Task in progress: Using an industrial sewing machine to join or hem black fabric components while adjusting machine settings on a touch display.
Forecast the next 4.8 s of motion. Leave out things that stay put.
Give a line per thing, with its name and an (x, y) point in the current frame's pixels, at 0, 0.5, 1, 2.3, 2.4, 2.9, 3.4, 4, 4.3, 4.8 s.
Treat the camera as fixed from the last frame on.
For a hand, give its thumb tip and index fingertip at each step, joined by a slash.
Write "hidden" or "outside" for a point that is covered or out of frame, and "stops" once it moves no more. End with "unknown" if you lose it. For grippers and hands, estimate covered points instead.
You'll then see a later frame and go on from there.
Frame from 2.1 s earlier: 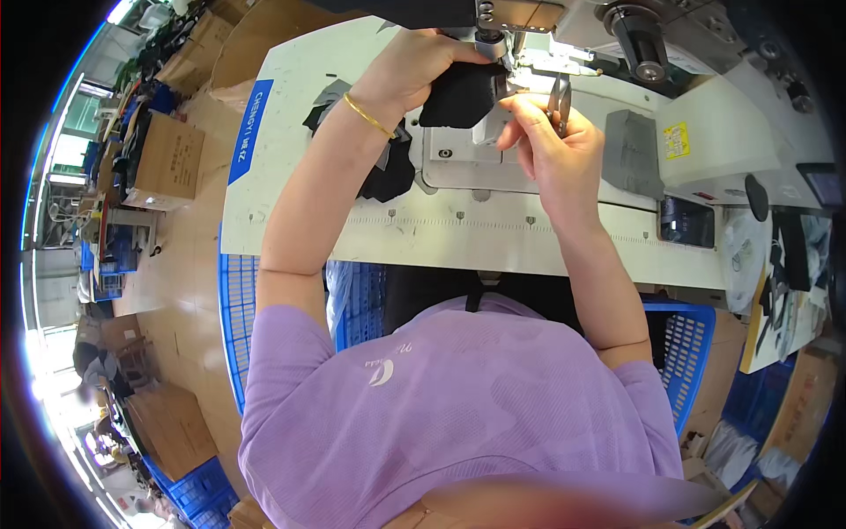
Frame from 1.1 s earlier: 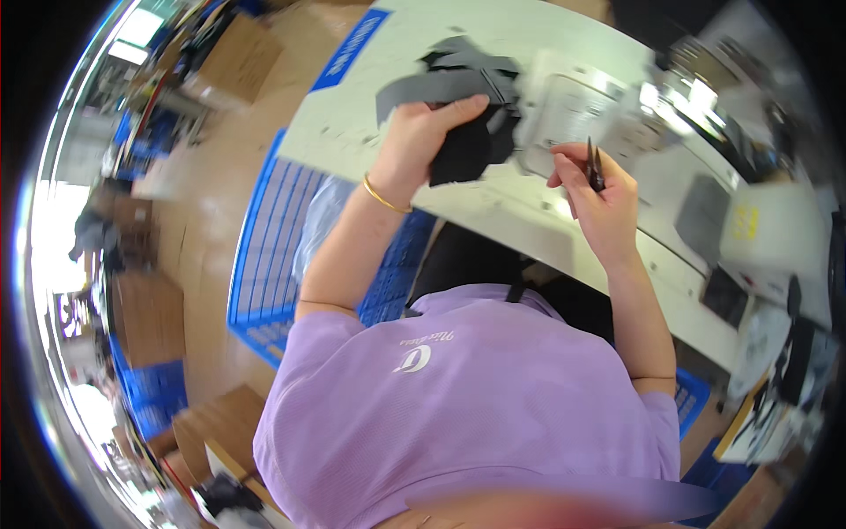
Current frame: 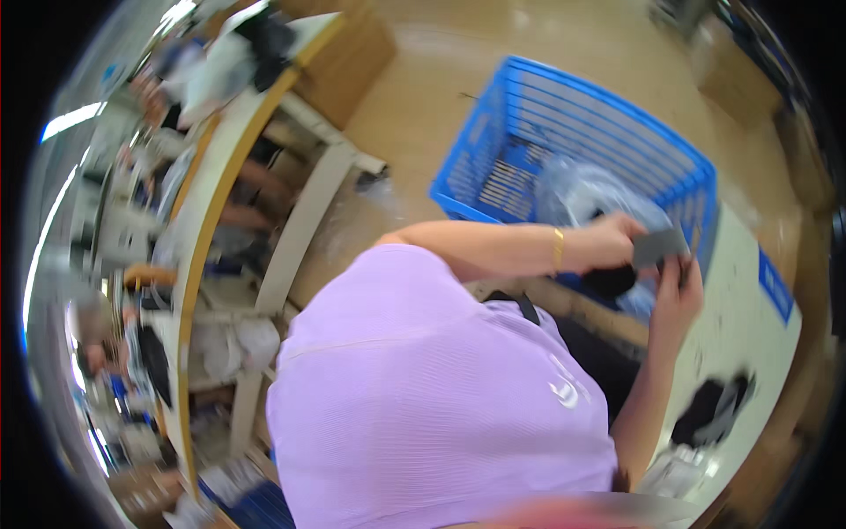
black and gray fabric piece: (634, 261) (654, 275) (683, 281) (713, 250) (702, 251) (680, 277) stops
black thread snips: (683, 271) (719, 278) (727, 293) (765, 272) (752, 274) (744, 291) stops
left hand: (653, 274)/(654, 265) (676, 281)/(673, 285) (686, 271)/(670, 267) (711, 266)/(696, 256) (707, 251)/(694, 251) (703, 271)/(703, 266) (712, 273)/(709, 273) stops
right hand: (672, 253)/(666, 255) (699, 258)/(694, 266) (714, 260)/(708, 274) (738, 236)/(740, 232) (734, 241)/(735, 238) (723, 260)/(726, 257) (725, 262)/(727, 261) (725, 265)/(724, 266) stops

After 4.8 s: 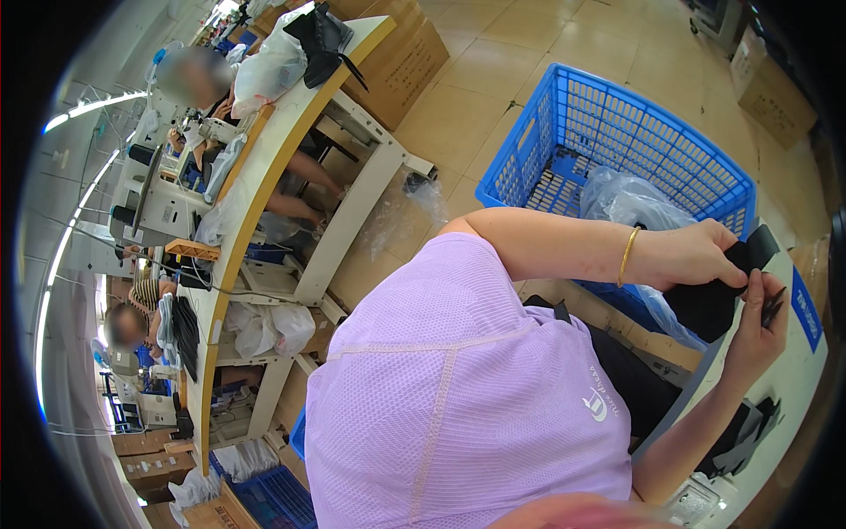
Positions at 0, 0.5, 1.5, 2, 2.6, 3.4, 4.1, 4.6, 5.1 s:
black and gray fabric piece: (719, 288) (718, 288) (715, 288) (682, 208) (676, 218) (692, 246) (663, 266) (686, 290) (684, 299)
black thread snips: (771, 307) (770, 306) (769, 307) (744, 286) (717, 273) (715, 274) (704, 279) (729, 272) (731, 276)
left hand: (743, 284)/(742, 284) (743, 285)/(742, 284) (742, 283)/(741, 284) (690, 187)/(694, 185) (679, 206)/(689, 204) (680, 227)/(695, 239) (688, 243)/(696, 237) (702, 264)/(701, 269) (700, 275)/(699, 273)
right hand: (757, 277)/(756, 277) (756, 276)/(755, 278) (757, 274)/(756, 274) (733, 261)/(736, 268) (708, 260)/(697, 261) (712, 268)/(703, 268) (698, 268)/(707, 248) (717, 267)/(714, 268) (723, 270)/(724, 261)

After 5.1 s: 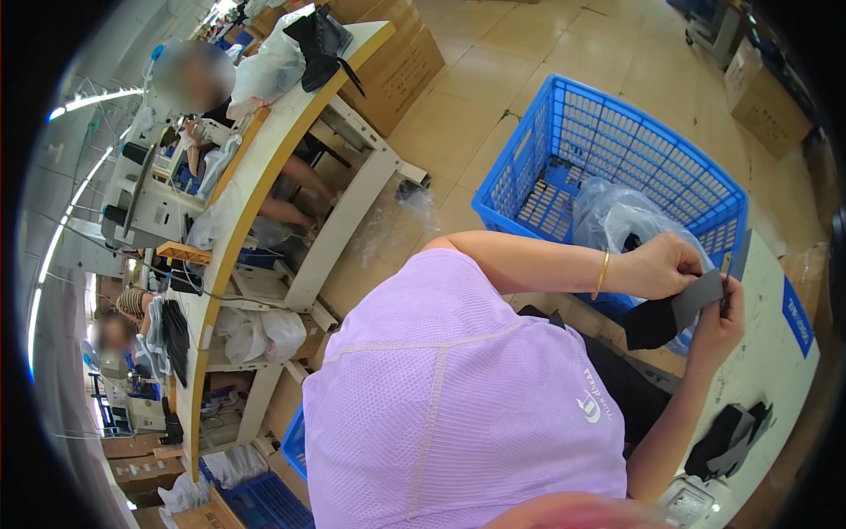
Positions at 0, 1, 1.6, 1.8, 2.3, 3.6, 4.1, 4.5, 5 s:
black and gray fabric piece: (678, 309) (683, 311) (685, 311) (685, 311) (681, 312) (667, 293) (641, 264) (342, 90) (284, 107)
black thread snips: (724, 287) (729, 286) (730, 285) (731, 285) (732, 287) (726, 295) (720, 294) (671, 301) (677, 303)
left hand: (694, 286)/(693, 285) (707, 295)/(696, 293) (709, 296)/(699, 293) (709, 296)/(699, 293) (702, 308)/(705, 302) (697, 284)/(694, 287) (661, 271)/(655, 263) (332, 87)/(333, 85) (294, 94)/(300, 101)
right hand: (716, 282)/(718, 273) (724, 280)/(720, 270) (724, 280)/(720, 270) (724, 280)/(720, 270) (723, 278)/(720, 271) (708, 284)/(714, 291) (710, 275)/(713, 281) (665, 299)/(671, 302) (675, 301)/(678, 303)

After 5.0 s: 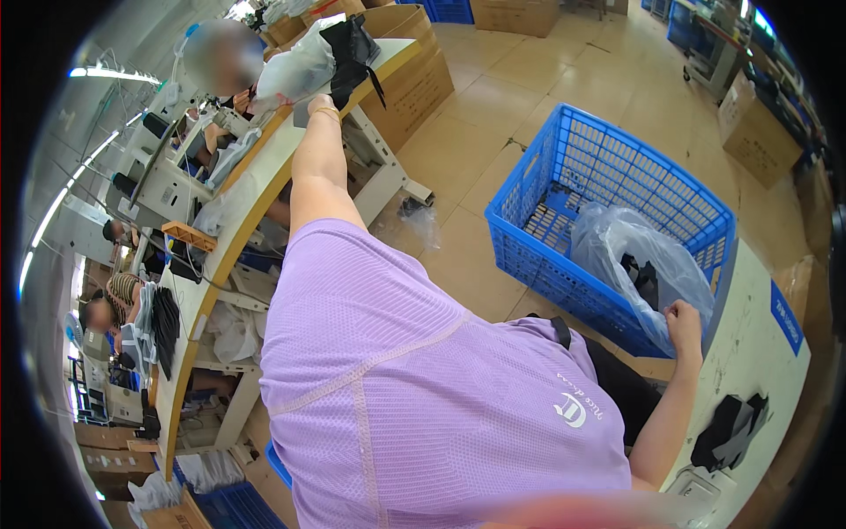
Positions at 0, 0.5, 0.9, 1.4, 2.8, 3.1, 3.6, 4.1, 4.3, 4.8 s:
black and gray fabric piece: (309, 107) (312, 106) (333, 93) (351, 84) (309, 105) (306, 106) (322, 110) (350, 115) (388, 103) (655, 262)
left hand: (321, 95)/(325, 103) (324, 91)/(327, 102) (329, 88)/(329, 101) (345, 71)/(340, 80) (322, 98)/(319, 105) (315, 102)/(313, 109) (314, 107)/(315, 115) (332, 100)/(332, 108) (374, 83)/(370, 86) (642, 257)/(643, 251)
right hand: (669, 309)/(672, 311) (669, 310)/(673, 313) (667, 312)/(672, 314) (665, 313)/(670, 314) (668, 324)/(672, 327) (669, 325)/(672, 326) (669, 324)/(673, 328) (673, 323)/(673, 327) (675, 320)/(674, 328) (683, 285)/(668, 292)

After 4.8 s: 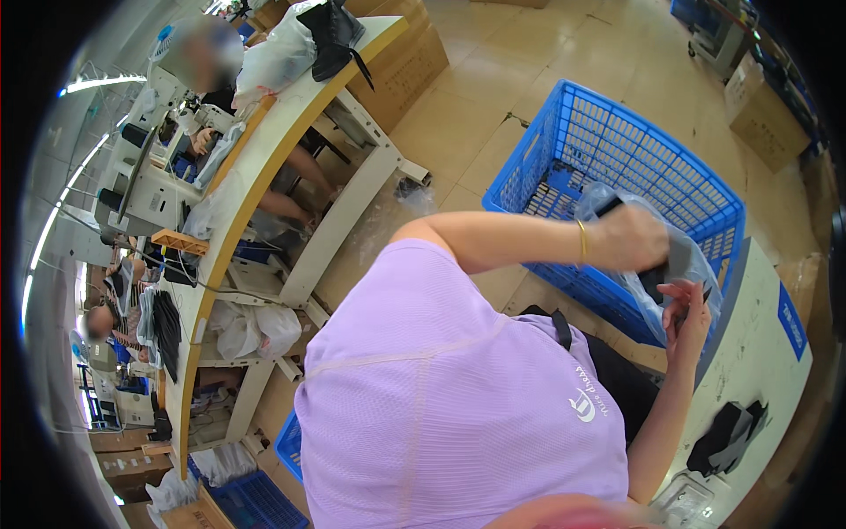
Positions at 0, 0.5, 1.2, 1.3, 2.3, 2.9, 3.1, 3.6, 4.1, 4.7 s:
black and gray fabric piece: (664, 259) (680, 326) (688, 302) (676, 293) (696, 452) (684, 477) (714, 447) (720, 441) stops
black thread snips: (679, 312) (710, 304) (711, 308) (712, 311) (672, 524) (662, 522) (645, 517) (610, 501) outside outside
left hand: (651, 257)/(651, 250) (693, 298)/(690, 290) (683, 292)/(692, 283) (673, 298)/(682, 292) (700, 470)/(695, 472) (687, 494)/(680, 497) (716, 465)/(721, 468) (770, 366)/(787, 369) (658, 483)/(664, 499) (646, 477)/(656, 486)
right hand: (692, 288)/(676, 293) (696, 292)/(690, 290) (701, 296)/(693, 304) (703, 295)/(689, 306) (687, 502)/(684, 500) (676, 507)/(675, 513) (658, 504)/(658, 508) (616, 491)/(621, 499) outside unknown

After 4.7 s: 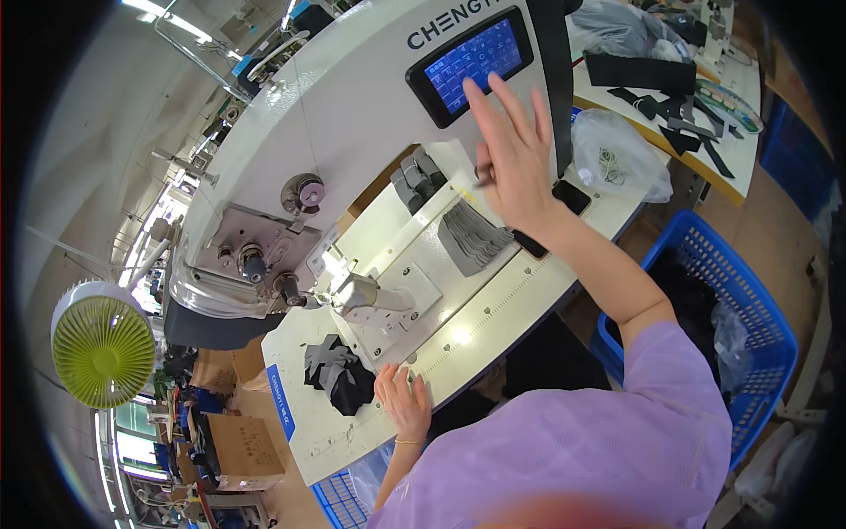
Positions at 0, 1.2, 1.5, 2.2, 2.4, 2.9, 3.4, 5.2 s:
black thread snips: (484, 177) (470, 311) (470, 308) (471, 305) (471, 305) (471, 304) (477, 300) (477, 186)
right hand: (487, 156)/(475, 101) (469, 310)/(468, 298) (471, 308)/(466, 295) (471, 306)/(465, 292) (472, 306)/(466, 291) (472, 303)/(467, 292) (473, 302)/(462, 283) (481, 168)/(477, 113)

